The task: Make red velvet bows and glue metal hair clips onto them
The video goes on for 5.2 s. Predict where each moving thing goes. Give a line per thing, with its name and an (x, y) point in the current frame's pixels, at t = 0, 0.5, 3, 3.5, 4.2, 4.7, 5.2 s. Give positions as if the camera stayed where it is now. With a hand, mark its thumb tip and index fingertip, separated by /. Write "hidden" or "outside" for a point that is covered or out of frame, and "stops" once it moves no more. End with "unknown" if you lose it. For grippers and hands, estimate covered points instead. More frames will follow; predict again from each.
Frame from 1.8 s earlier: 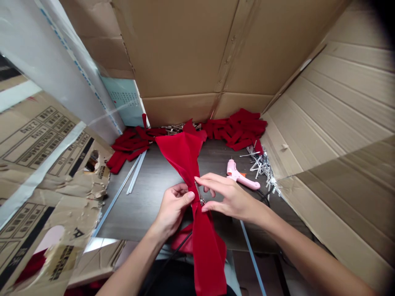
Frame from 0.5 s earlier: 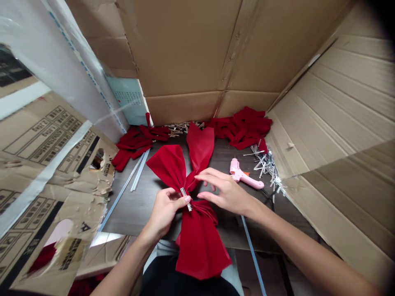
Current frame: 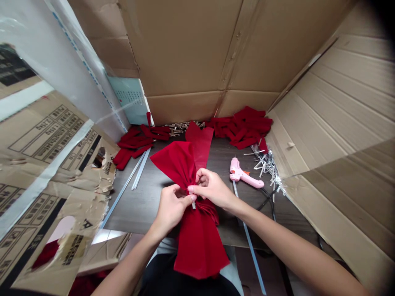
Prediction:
metal hair clip: (193, 200) (191, 191) hidden hidden hidden hidden hidden
small red velvet strip: hidden hidden hidden hidden hidden (152, 143) (197, 173)
black power cord: hidden hidden (200, 239) (191, 223) (185, 217) stops
translucent glue stick: (139, 169) (139, 169) (139, 169) (139, 169) (139, 169) (136, 168) (121, 180)
translucent glue stick: (142, 169) (142, 169) (142, 169) (142, 169) (142, 169) (138, 168) (125, 180)
right hand: (187, 187)/(198, 183) (191, 185)/(198, 178) (212, 230)/(207, 232) (202, 220)/(201, 221) (167, 169)/(166, 171) (155, 147)/(154, 150) (201, 179)/(203, 181)

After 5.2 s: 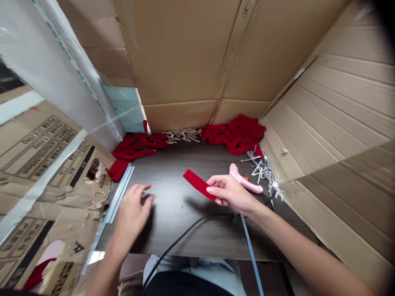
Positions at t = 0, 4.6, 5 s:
red velvet bow: hidden (139, 214) (202, 183)
black power cord: (190, 228) (224, 270) (216, 247)
left hand: (151, 197)/(151, 189) (126, 222)/(122, 224) (198, 206)/(201, 175)
right hand: (204, 190)/(206, 192) (233, 264)/(232, 266) (207, 180)/(197, 169)

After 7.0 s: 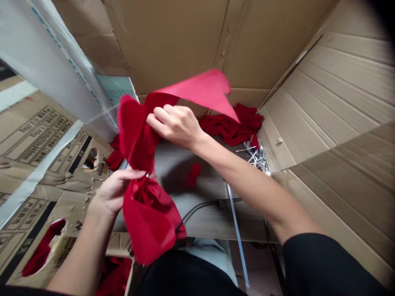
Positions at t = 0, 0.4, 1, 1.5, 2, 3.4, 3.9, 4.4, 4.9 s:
red velvet bow: (144, 178) (164, 170) (180, 160) (186, 166) (189, 169) (185, 165) (192, 170) stops
small red velvet strip: (193, 175) (193, 175) (209, 161) (202, 165) (208, 169) (198, 159) (200, 162) stops
left hand: (147, 175)/(149, 170) (167, 165)/(158, 161) (185, 164)/(184, 152) (189, 169)/(190, 157) (193, 173)/(196, 161) (189, 166)/(189, 156) (197, 174)/(198, 161) stops
right hand: (158, 120)/(151, 123) (200, 172)/(190, 171) (206, 165)/(203, 163) (201, 171)/(195, 154) (200, 166)/(202, 167) (200, 164)/(203, 171) (196, 169)/(197, 173) (196, 165)/(199, 169) (197, 167)/(202, 169)

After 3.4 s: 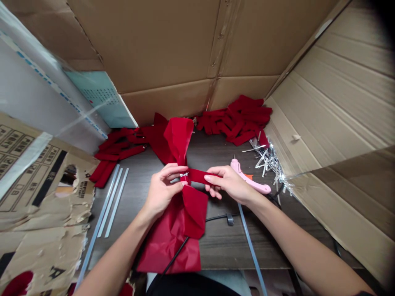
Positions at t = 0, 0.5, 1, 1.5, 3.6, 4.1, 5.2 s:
red velvet bow: (184, 181) (194, 187) (195, 187) (194, 188) (196, 186) (201, 186) (192, 188)
small red velvet strip: (201, 177) (204, 181) (203, 182) (202, 186) (194, 192) (201, 190) (200, 188)
left hand: (190, 183)/(187, 169) (200, 192)/(200, 175) (200, 194)/(199, 174) (200, 194)/(200, 175) (208, 195)/(196, 188) (203, 191)/(195, 190) (201, 189)/(198, 181)
right hand: (203, 177)/(206, 184) (197, 184)/(199, 187) (198, 180)/(202, 183) (199, 184)/(205, 182) (199, 187)/(198, 190) (204, 188)/(203, 184) (195, 183)/(200, 182)

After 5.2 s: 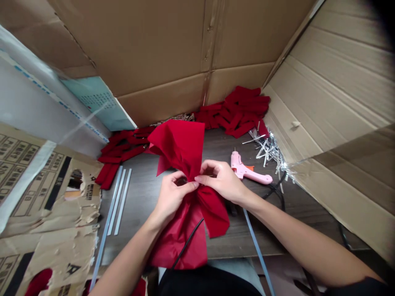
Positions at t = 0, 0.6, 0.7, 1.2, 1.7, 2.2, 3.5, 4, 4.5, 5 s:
left hand: (200, 183)/(197, 176) (197, 187)/(195, 175) (195, 185)/(195, 175) (194, 183)/(195, 182) (194, 181)/(198, 181) (190, 187)/(193, 185) (194, 181)/(190, 181) (193, 179)/(190, 185) (193, 181)/(191, 180) (187, 177)/(186, 169)
right hand: (195, 178)/(200, 177) (195, 180)/(201, 183) (196, 179)/(203, 183) (197, 176)/(199, 187) (198, 175)/(204, 189) (198, 175)/(203, 187) (193, 175)/(195, 186) (188, 176)/(203, 186) (189, 181)/(199, 185) (188, 183)/(194, 179)

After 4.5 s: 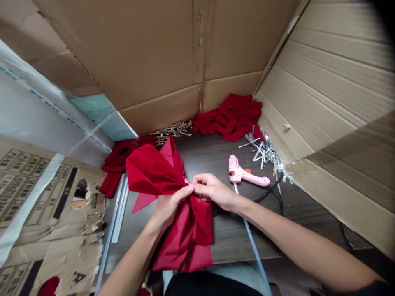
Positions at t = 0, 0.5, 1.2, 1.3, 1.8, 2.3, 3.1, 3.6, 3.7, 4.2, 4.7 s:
red velvet bow: (187, 187) (185, 186) (187, 187) (189, 187) (187, 188) (189, 186) (176, 191) (184, 194) (185, 194) (188, 195) (190, 196)
small red velvet strip: (191, 187) (187, 185) (189, 184) (190, 184) (189, 185) (190, 185) (176, 189) (184, 193) (184, 193) (188, 194) (189, 196)
pink hot glue gun: (242, 173) (242, 173) (242, 173) (242, 173) (242, 173) (242, 173) (248, 164) (231, 192) (232, 193) (229, 192) (230, 195)
left hand: (192, 186)/(191, 185) (187, 182)/(186, 175) (188, 182)/(186, 175) (190, 182)/(187, 175) (189, 182)/(187, 184) (192, 186)/(191, 183) (169, 190)/(179, 185) (178, 197)/(186, 188) (180, 198)/(187, 188) (185, 199)/(190, 191) (186, 199)/(190, 189)
right hand: (188, 186)/(198, 189) (188, 188)/(193, 183) (188, 186)/(195, 183) (190, 185)/(196, 183) (190, 188)/(197, 187) (192, 186)/(200, 185) (250, 172)/(247, 170) (234, 210)/(245, 228) (233, 209)/(244, 227) (233, 208)/(246, 230) (236, 211)/(246, 233)

